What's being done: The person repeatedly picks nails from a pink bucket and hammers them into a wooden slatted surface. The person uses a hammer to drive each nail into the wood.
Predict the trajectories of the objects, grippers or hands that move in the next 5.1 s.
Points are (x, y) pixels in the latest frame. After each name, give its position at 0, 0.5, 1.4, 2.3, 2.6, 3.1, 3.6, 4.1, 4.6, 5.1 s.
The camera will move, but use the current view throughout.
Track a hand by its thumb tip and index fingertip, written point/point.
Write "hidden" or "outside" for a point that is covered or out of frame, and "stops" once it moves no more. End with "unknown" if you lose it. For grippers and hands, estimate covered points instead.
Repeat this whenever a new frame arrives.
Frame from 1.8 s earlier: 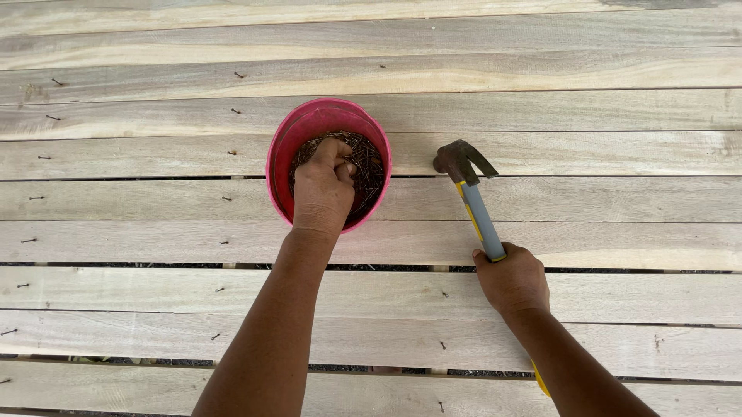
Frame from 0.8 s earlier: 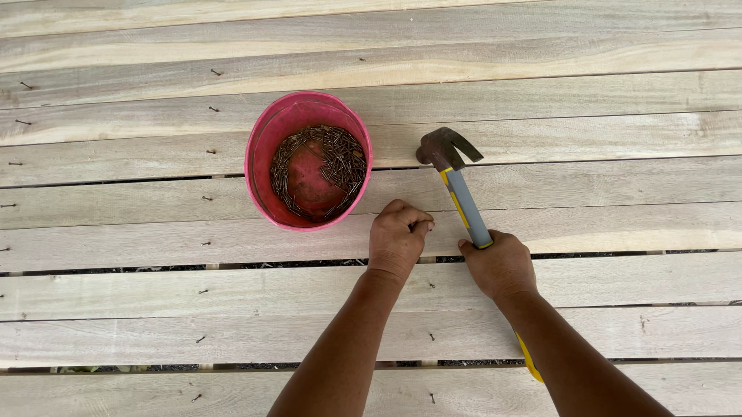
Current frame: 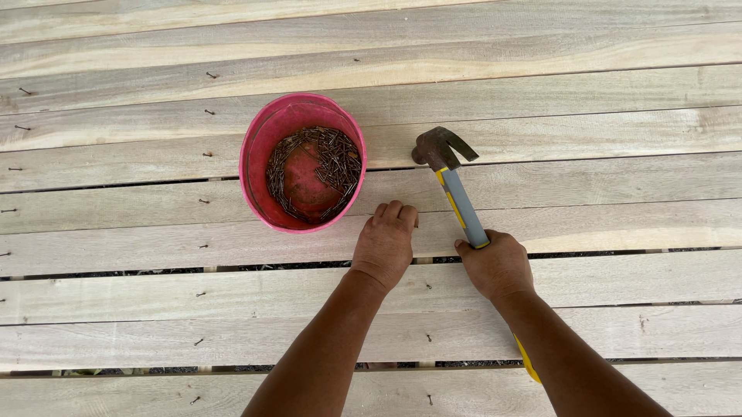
claw hammer with grey and yellow handle: (472, 225) (473, 225) (480, 247) (496, 301) (497, 306) (495, 296) (494, 298) (479, 232) stops
left hand: (402, 232)/(411, 224) (423, 225)/(424, 223) (426, 228)/(425, 227) (405, 228)/(408, 227) (405, 231)/(407, 232) (402, 230)/(406, 231) (407, 225)/(409, 225) (347, 181)/(350, 150) (350, 162)/(356, 149) (358, 166)/(362, 161)
right hand: (457, 243)/(473, 245) (456, 244)/(472, 246) (461, 267)/(478, 275) (479, 316)/(494, 323) (482, 320)/(497, 331) (482, 317)/(500, 330) (478, 319)/(492, 332) (463, 249)/(477, 256) stops

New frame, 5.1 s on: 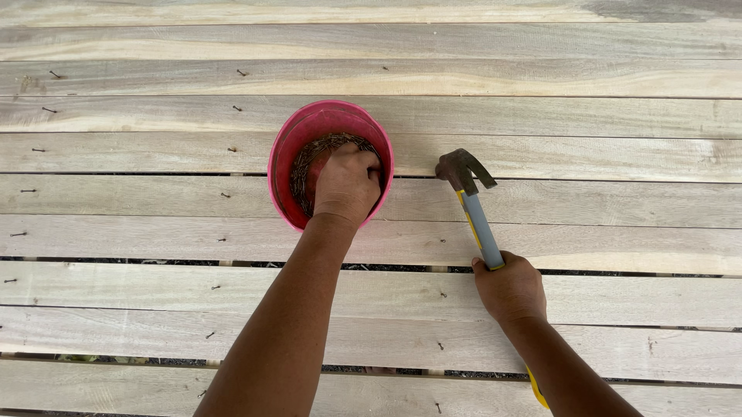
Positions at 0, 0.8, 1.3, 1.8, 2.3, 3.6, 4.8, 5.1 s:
small metal nail: hidden (367, 177) (394, 199) (422, 222) (451, 247) hidden hidden hidden
left hand: (373, 172)/(377, 167) (359, 174)/(363, 173) (353, 182)/(363, 175) (442, 207)/(445, 209) (437, 241)/(415, 240) (359, 173)/(360, 172) (368, 188)/(371, 183) (361, 184)/(361, 170)

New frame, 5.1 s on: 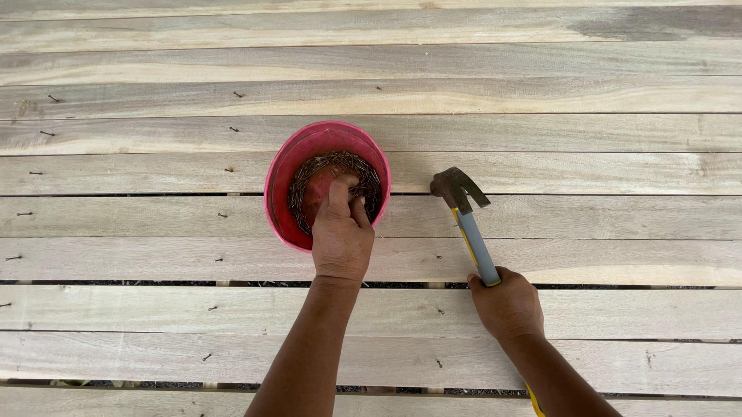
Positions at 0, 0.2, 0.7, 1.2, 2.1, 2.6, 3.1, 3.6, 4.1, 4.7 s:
claw hammer with grey and yellow handle: (485, 263) (485, 263) (484, 265) (486, 273) (497, 301) (505, 286) (501, 292) (490, 245) (490, 249) (491, 252)
pink bucket of nails: (327, 188) (327, 154) stops
small metal nail: hidden hidden (427, 205) (435, 213) stops
left hand: (357, 200)/(357, 186) (325, 166)/(333, 152) (427, 213)/(425, 209) (429, 218)/(430, 215) (426, 222)/(426, 220) (407, 226)/(409, 226) (410, 225)/(413, 223) (391, 184)/(395, 180) (358, 168)/(371, 151) (358, 166)/(361, 164)
right hand: (470, 276)/(480, 289) (470, 277)/(480, 290) (467, 278)/(479, 288) (465, 288)/(482, 298) (475, 313)/(488, 324) (478, 298)/(490, 308) (476, 303)/(489, 315) (471, 261)/(484, 271) (479, 263)/(484, 273) (480, 265)/(486, 273)

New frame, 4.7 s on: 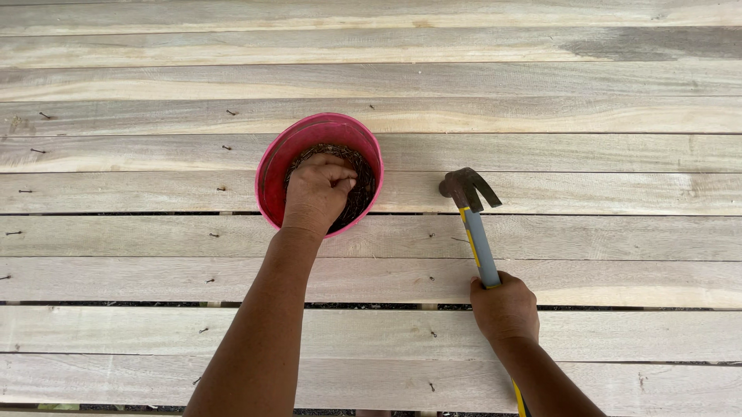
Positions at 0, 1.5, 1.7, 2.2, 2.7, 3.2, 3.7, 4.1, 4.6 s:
claw hammer with grey and yellow handle: (486, 265) (482, 269) (480, 271) (480, 278) (485, 286) (487, 269) (488, 275) (490, 287) (501, 280)
small metal nail: hidden (418, 212) (423, 210) (428, 191) (426, 189) (428, 191) stops
left hand: (352, 180)/(355, 177) (410, 212)/(415, 206) (415, 214)/(417, 211) (422, 196)/(422, 193) (417, 195)/(418, 191) (420, 198)/(420, 196) (424, 205)/(425, 201) (426, 205)/(424, 203) (406, 206)/(405, 207)
right hand: (475, 279)/(481, 287) (471, 283)/(478, 289) (468, 284)/(475, 292) (461, 289)/(472, 298) (463, 296)/(475, 308) (465, 278)/(476, 298) (468, 285)/(481, 299) (469, 293)/(482, 307) (474, 286)/(487, 298)

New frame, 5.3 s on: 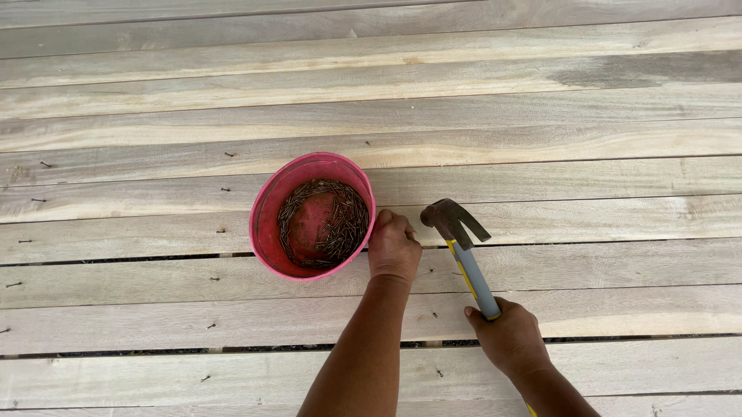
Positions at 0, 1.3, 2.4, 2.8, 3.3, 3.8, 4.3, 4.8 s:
claw hammer with grey and yellow handle: (482, 295) (482, 258) (485, 267) (477, 272) (477, 276) (475, 277) (478, 280) (483, 279)
pink bucket of nails: (312, 217) (312, 217) (327, 218) (318, 224) (318, 224) (316, 221) (294, 210) (294, 210)
small metal nail: hidden hidden hidden hidden (342, 206) (430, 210) (419, 194) (424, 197)
left hand: (406, 234)/(409, 233) (357, 209)/(353, 192) (343, 197)/(347, 198) (338, 205)/(344, 202) (340, 203)/(340, 200) (431, 208)/(432, 206) (416, 194)/(417, 191) (420, 200)/(420, 197)
right hand: (466, 309)/(478, 322) (473, 272)/(481, 278) (477, 280)/(482, 288) (468, 283)/(472, 292) (468, 286)/(474, 294) (464, 286)/(470, 293) (465, 290)/(473, 299) (466, 292)/(477, 313)

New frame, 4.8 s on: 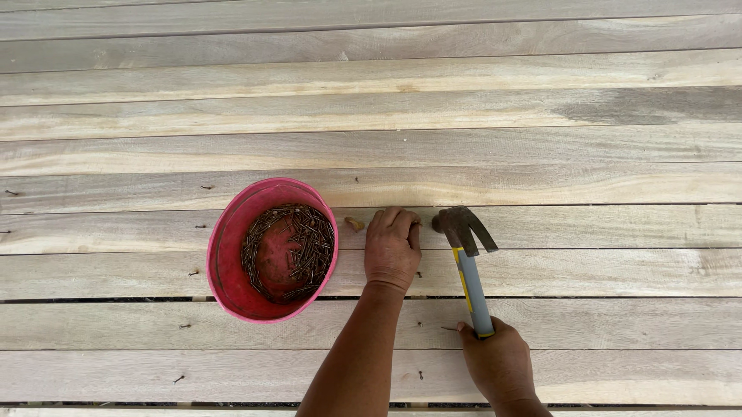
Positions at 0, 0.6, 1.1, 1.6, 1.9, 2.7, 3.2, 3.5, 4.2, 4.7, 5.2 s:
claw hammer with grey and yellow handle: (479, 312) (480, 313) (490, 309) (492, 313) (491, 314) (489, 309) (478, 302) (485, 277) stops
left hand: (415, 227)/(415, 223) (418, 226)/(418, 226) (419, 227)/(417, 226) (420, 229)/(415, 232) (415, 230)/(415, 228) (397, 237)/(400, 237) (398, 237)/(402, 237) (399, 234)/(400, 231) (325, 240)/(324, 219) (315, 223)/(314, 220) (308, 233)/(315, 220)
right hand: (460, 325)/(471, 347) (460, 326)/(471, 346) (470, 323)/(488, 337) (469, 323)/(483, 335) (470, 327)/(487, 335) (462, 317)/(478, 330) (462, 318)/(477, 328) (471, 290)/(481, 298) (475, 292)/(482, 296) stops

